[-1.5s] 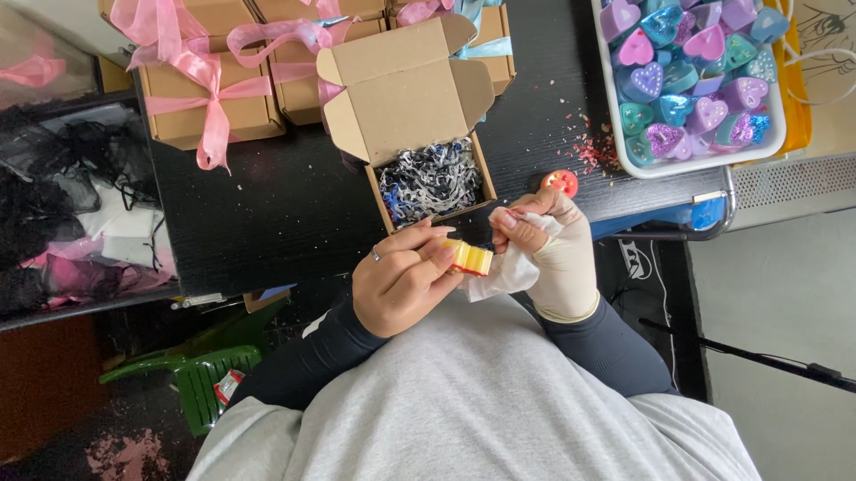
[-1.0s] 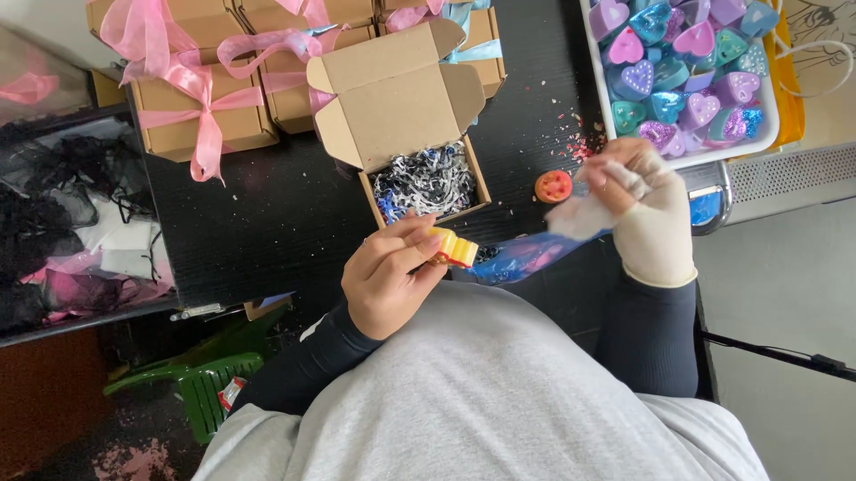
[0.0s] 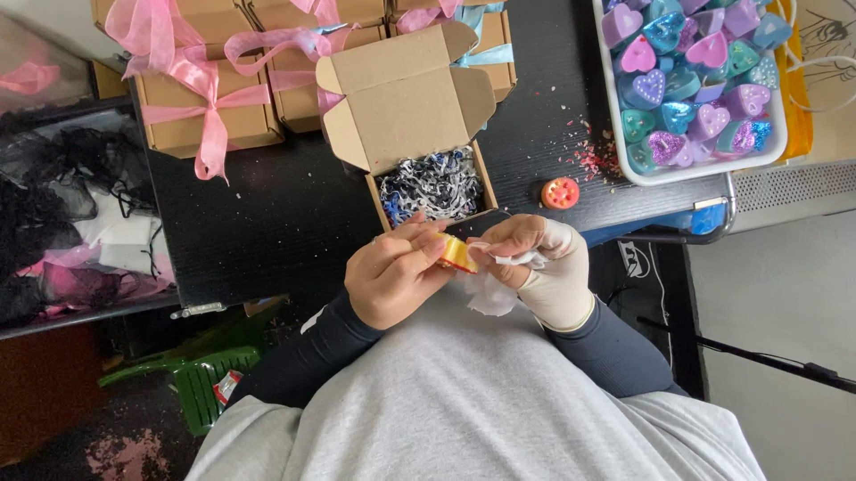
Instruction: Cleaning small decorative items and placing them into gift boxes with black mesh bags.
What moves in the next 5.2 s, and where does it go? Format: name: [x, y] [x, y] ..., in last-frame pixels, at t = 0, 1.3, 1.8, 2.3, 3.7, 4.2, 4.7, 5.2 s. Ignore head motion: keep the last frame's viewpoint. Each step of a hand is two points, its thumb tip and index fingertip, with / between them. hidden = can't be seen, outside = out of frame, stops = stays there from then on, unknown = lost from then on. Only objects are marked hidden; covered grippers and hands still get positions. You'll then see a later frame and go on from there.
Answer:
yellow and red star-shaped candle: [456, 254] [470, 262] [469, 258] [469, 261] [468, 271] [466, 285] [481, 285] [472, 284]
white wipe: [498, 283] [508, 277] [509, 299] [509, 291] [522, 265] [493, 270] [506, 227] [493, 277]
left hand: [457, 253]/[442, 240] [471, 263]/[454, 248] [462, 260]/[463, 253] [463, 261]/[456, 250] [463, 289]/[465, 243] [456, 300]/[455, 266] [471, 298]/[468, 263] [466, 299]/[433, 248]
right hand: [482, 263]/[500, 259] [505, 243]/[526, 241] [499, 278]/[512, 268] [504, 265]/[525, 266] [538, 264]/[561, 239] [480, 288]/[473, 253] [502, 225]/[512, 196] [473, 324]/[469, 254]

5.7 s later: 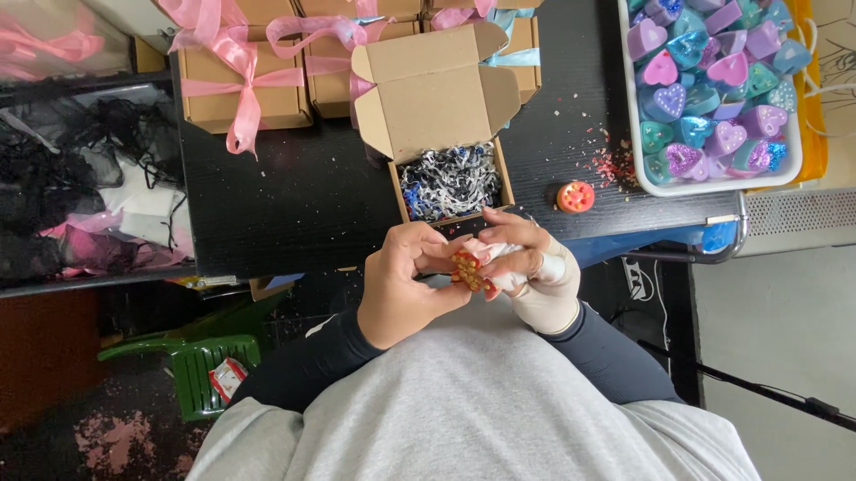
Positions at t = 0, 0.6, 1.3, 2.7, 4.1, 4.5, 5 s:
yellow and red star-shaped candle: [469, 270] [457, 239] [445, 239] [451, 244] [446, 257] [448, 252] [439, 251]
white wipe: [502, 265] [524, 282] [480, 273] [504, 248] [487, 258] [572, 248] [642, 203]
left hand: [471, 283]/[438, 235] [462, 265]/[457, 210] [459, 267]/[445, 217] [455, 270]/[450, 216] [458, 278]/[438, 235] [456, 269]/[442, 223] [451, 275]/[435, 227]
right hand: [485, 278]/[493, 272] [492, 291]/[513, 282] [485, 284]/[492, 262] [516, 229]/[529, 208] [478, 288]/[478, 261] [609, 208]/[570, 191] [643, 185]/[672, 163]

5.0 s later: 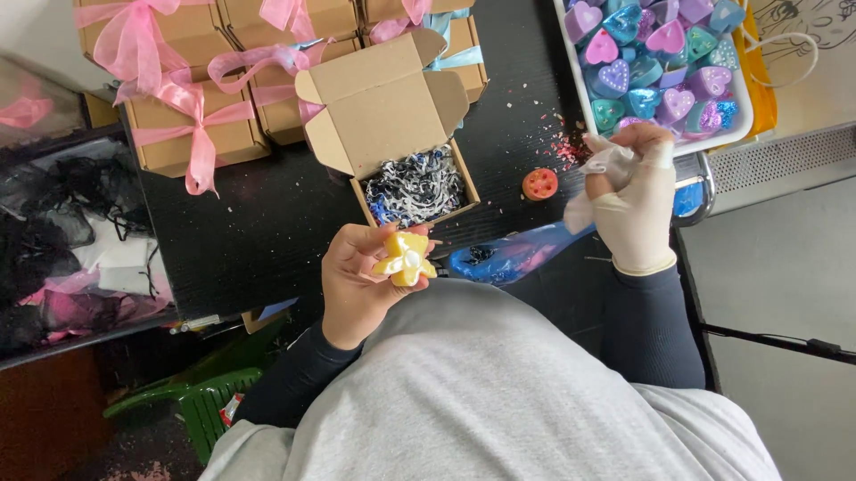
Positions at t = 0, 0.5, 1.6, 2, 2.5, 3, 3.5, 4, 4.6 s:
yellow and red star-shaped candle: [405, 259] [409, 264] [389, 247] [384, 249] [392, 247] [389, 250] [313, 241] [296, 240] [280, 241]
round pink and yellow candle: [539, 184] [539, 184] [539, 184] [539, 184] [539, 184] [539, 184] [539, 184] [532, 184] [486, 234]
white wipe: [599, 180] [601, 171] [568, 222] [456, 247] [433, 264] [425, 286] [517, 263] [549, 238] [519, 248]
left hand: [421, 281]/[397, 236] [425, 288]/[402, 238] [387, 267]/[403, 214] [364, 244]/[414, 235] [345, 243]/[370, 213] [396, 260]/[374, 223] [325, 256]/[304, 231] [300, 257]/[286, 224] [359, 269]/[363, 233]
right hand: [597, 163]/[620, 137] [619, 145]/[615, 106] [581, 219]/[591, 178] [413, 281]/[402, 224] [425, 254]/[409, 237] [424, 247]/[407, 255] [495, 227]/[489, 214] [513, 209]/[546, 149] [491, 258]/[487, 201]

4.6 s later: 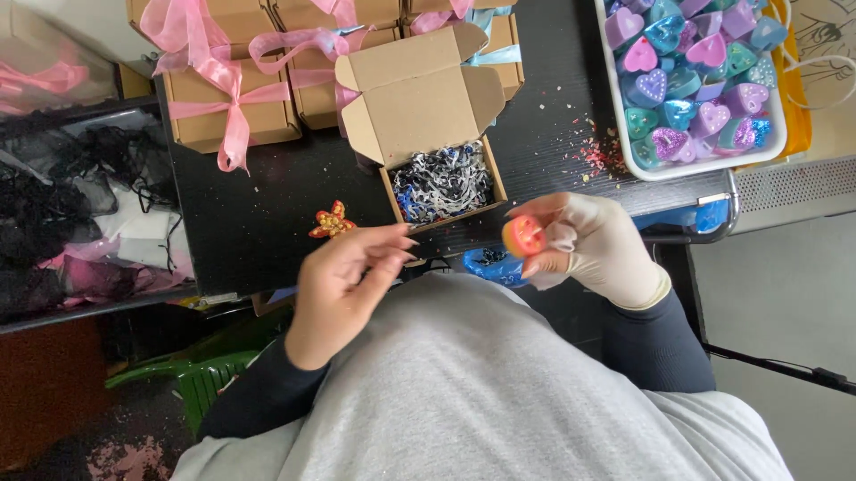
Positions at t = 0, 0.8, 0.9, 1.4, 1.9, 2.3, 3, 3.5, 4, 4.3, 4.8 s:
round pink and yellow candle: [524, 237] [444, 249] [436, 244] [447, 239] [434, 245] [461, 251] [450, 247] [449, 249] [442, 241] [438, 245] [457, 241]
white wipe: [554, 254] [507, 242] [511, 249] [483, 239] [504, 257] [493, 242] [493, 261] [518, 217] [488, 254] [512, 261] [494, 246]
left hand: [395, 260]/[400, 225] [443, 274]/[447, 230] [438, 268]/[441, 224] [458, 260]/[439, 209] [444, 262]/[436, 217] [463, 269]/[450, 217] [475, 276]/[451, 207] [450, 276]/[440, 203] [460, 269]/[444, 218] [443, 274]/[428, 206] [452, 262]/[447, 228]
right hand: [525, 261]/[525, 204] [480, 277]/[537, 198] [494, 249]/[536, 210] [456, 283]/[457, 207] [477, 279]/[472, 272] [482, 291]/[472, 237] [466, 259]/[476, 231] [504, 239]/[521, 219] [457, 265]/[469, 247] [472, 291]/[473, 275] [464, 272]/[478, 219]

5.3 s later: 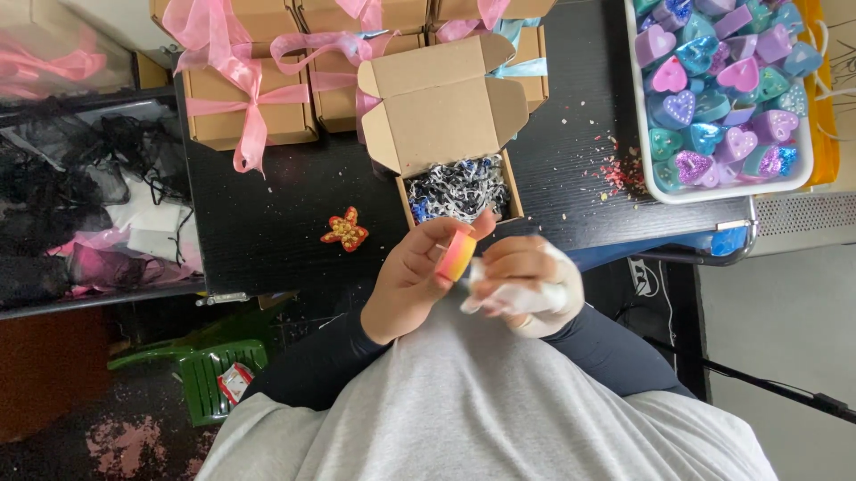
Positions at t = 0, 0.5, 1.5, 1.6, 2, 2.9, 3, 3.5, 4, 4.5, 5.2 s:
round pink and yellow candle: [456, 255] [457, 252] [451, 264] [446, 265] [308, 235] [297, 219] stops
white wipe: [506, 291] [490, 263] [481, 253] [479, 255] [541, 242] [577, 232] [563, 240] [452, 270] [462, 237] [574, 185] [553, 158]
open cardboard box with shredded paper: [447, 154] [447, 154] [447, 154] [447, 154] [447, 154] [447, 154] [453, 153] [384, 113] [340, 124] [425, 128] [462, 145]
left hand: [444, 278]/[466, 227] [454, 271]/[467, 226] [455, 274]/[452, 242] [448, 274]/[442, 242] [331, 244]/[296, 220] [431, 251]/[419, 229] [452, 239]/[442, 216] [382, 227]/[380, 219] [353, 233]/[344, 238] [409, 238]/[400, 236] [439, 247]/[432, 242]
right hand: [471, 313]/[476, 305] [451, 269]/[469, 231] [469, 276]/[453, 250] [469, 280]/[461, 268] [547, 237]/[550, 238] [565, 234]/[569, 224] [557, 238]/[567, 235] [458, 266]/[446, 259] [464, 254]/[451, 217] [574, 195]/[569, 166] [549, 167]/[553, 128]

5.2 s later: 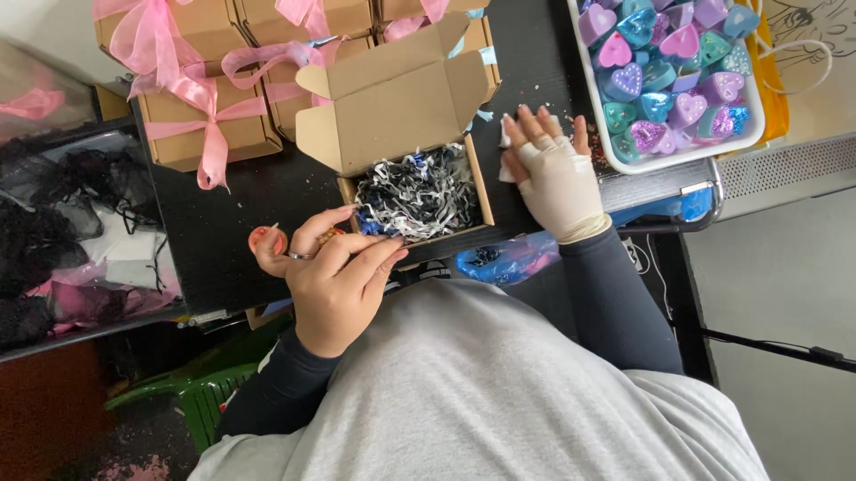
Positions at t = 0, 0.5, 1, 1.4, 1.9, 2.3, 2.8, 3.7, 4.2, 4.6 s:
white wipe: [511, 150] [500, 219] [529, 178] [527, 156] stops
open cardboard box with shredded paper: [405, 147] [412, 145] [389, 124] stops
black mesh bag: hidden hidden hidden hidden hidden hidden [58, 226] [141, 272] [305, 267] [330, 265]
left hand: [405, 249]/[396, 245] [408, 229]/[410, 231] [415, 237]/[396, 202] [287, 227]/[383, 181] [218, 289]/[256, 265] [113, 254]/[100, 252] [78, 230]/[62, 226] [35, 269]/[24, 251] [234, 241]/[248, 223] [338, 285]/[298, 226]
right hand: [510, 158]/[508, 121] [494, 226]/[486, 195] [529, 188]/[529, 146] [392, 337]/[354, 321] [424, 182]/[422, 138] [427, 192]/[441, 138] [429, 185]/[445, 142] [433, 200]/[443, 174] [329, 282]/[335, 226] [366, 238]/[368, 226]

